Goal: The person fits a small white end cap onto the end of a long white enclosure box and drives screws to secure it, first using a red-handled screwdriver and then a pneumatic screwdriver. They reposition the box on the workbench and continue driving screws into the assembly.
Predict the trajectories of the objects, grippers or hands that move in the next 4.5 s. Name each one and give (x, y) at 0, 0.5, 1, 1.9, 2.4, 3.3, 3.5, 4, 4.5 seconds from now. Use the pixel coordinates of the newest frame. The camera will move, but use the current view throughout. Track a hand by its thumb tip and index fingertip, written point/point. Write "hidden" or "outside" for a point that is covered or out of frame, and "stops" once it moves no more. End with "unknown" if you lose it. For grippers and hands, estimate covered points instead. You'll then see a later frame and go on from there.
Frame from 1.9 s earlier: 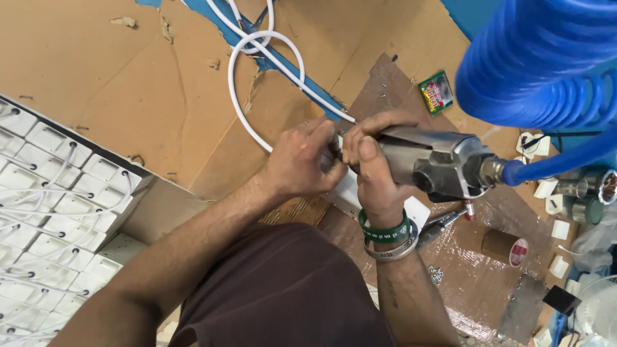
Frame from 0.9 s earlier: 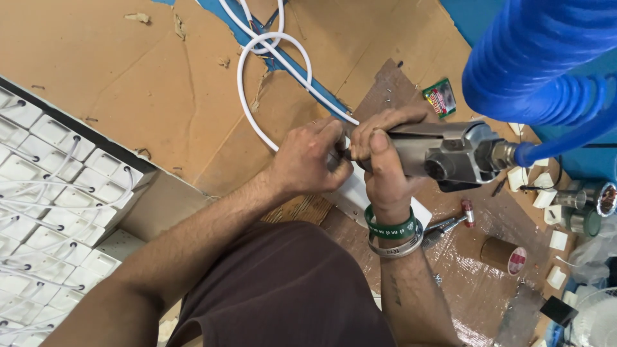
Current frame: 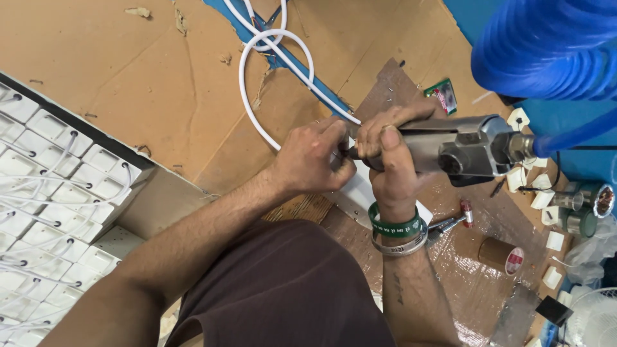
pneumatic screwdriver with blue coiled hose: (442, 147) (435, 146) (436, 149) (440, 154) (449, 144) (557, 157) (468, 127) (422, 143) (429, 155)
long white enclosure box with cable: (360, 191) (361, 191) (362, 190) (362, 190) (362, 186) (382, 189) (383, 190) (365, 200) (330, 201)
left hand: (348, 161)/(347, 135) (349, 160)/(345, 138) (350, 160)/(345, 139) (350, 159)/(345, 136) (348, 158)/(349, 133) (350, 153)/(347, 137) (352, 158)/(352, 120) (329, 175)/(330, 131) (312, 147)/(278, 150)
right hand: (387, 128)/(399, 123) (380, 128)/(393, 112) (381, 128)/(394, 126) (386, 131)/(397, 129) (393, 122)/(403, 123) (539, 122)/(564, 116) (439, 121)/(456, 124) (413, 157)/(428, 152) (386, 206)/(358, 207)

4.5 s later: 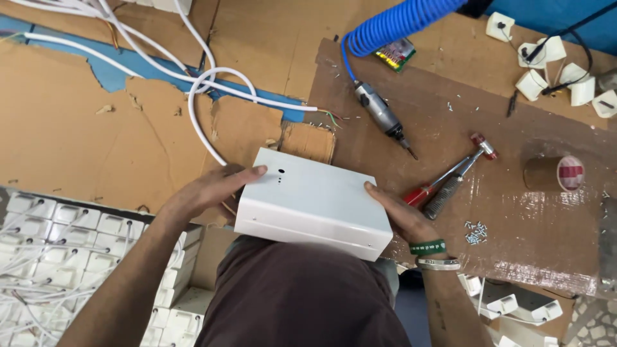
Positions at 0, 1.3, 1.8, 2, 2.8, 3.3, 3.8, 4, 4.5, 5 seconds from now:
pneumatic screwdriver with blue coiled hose: (382, 115) (382, 115) (382, 115) (382, 115) (382, 115) (382, 115) (382, 115) (382, 115) (372, 110) (452, 98)
long white enclosure box with cable: (314, 204) (331, 149) (329, 150) (326, 150) (323, 149) (326, 146) (326, 139) stops
small silver screws: hidden hidden hidden hidden hidden hidden hidden (370, 164) (345, 172) (351, 172)
left hand: (260, 170)/(250, 184) (357, 193)/(357, 123) (356, 185)/(352, 127) (357, 186)/(347, 131) (360, 202)/(362, 165) (358, 195)/(360, 169) (357, 168)/(364, 160) (349, 151)/(368, 152) (337, 173)/(347, 165) (348, 175)/(358, 167)
right hand: (370, 185)/(357, 196) (419, 164)/(398, 142) (425, 159)/(393, 149) (419, 156)/(390, 151) (465, 225)/(470, 219) (455, 225)/(465, 227) (453, 194)/(459, 194) (372, 169)/(381, 157) (363, 128)/(384, 107) (442, 100)/(437, 91)

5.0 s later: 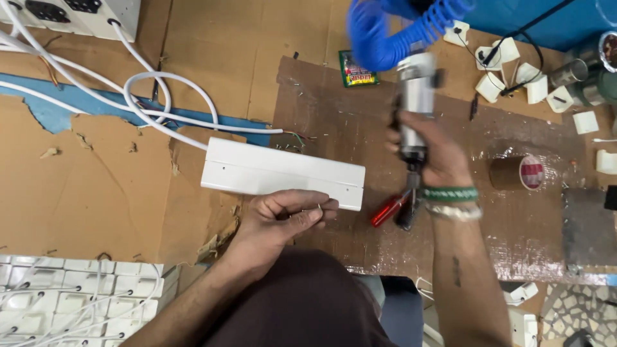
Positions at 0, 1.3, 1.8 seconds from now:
pneumatic screwdriver with blue coiled hose: (415, 114) (502, 210) (509, 212)
small silver screws: (318, 207) (346, 208) (346, 212)
left hand: (314, 212)/(325, 200) (333, 213)/(340, 205) (336, 217)/(337, 214)
right hand: (406, 117)/(401, 104) (478, 200)/(480, 171) (479, 205)/(482, 173)

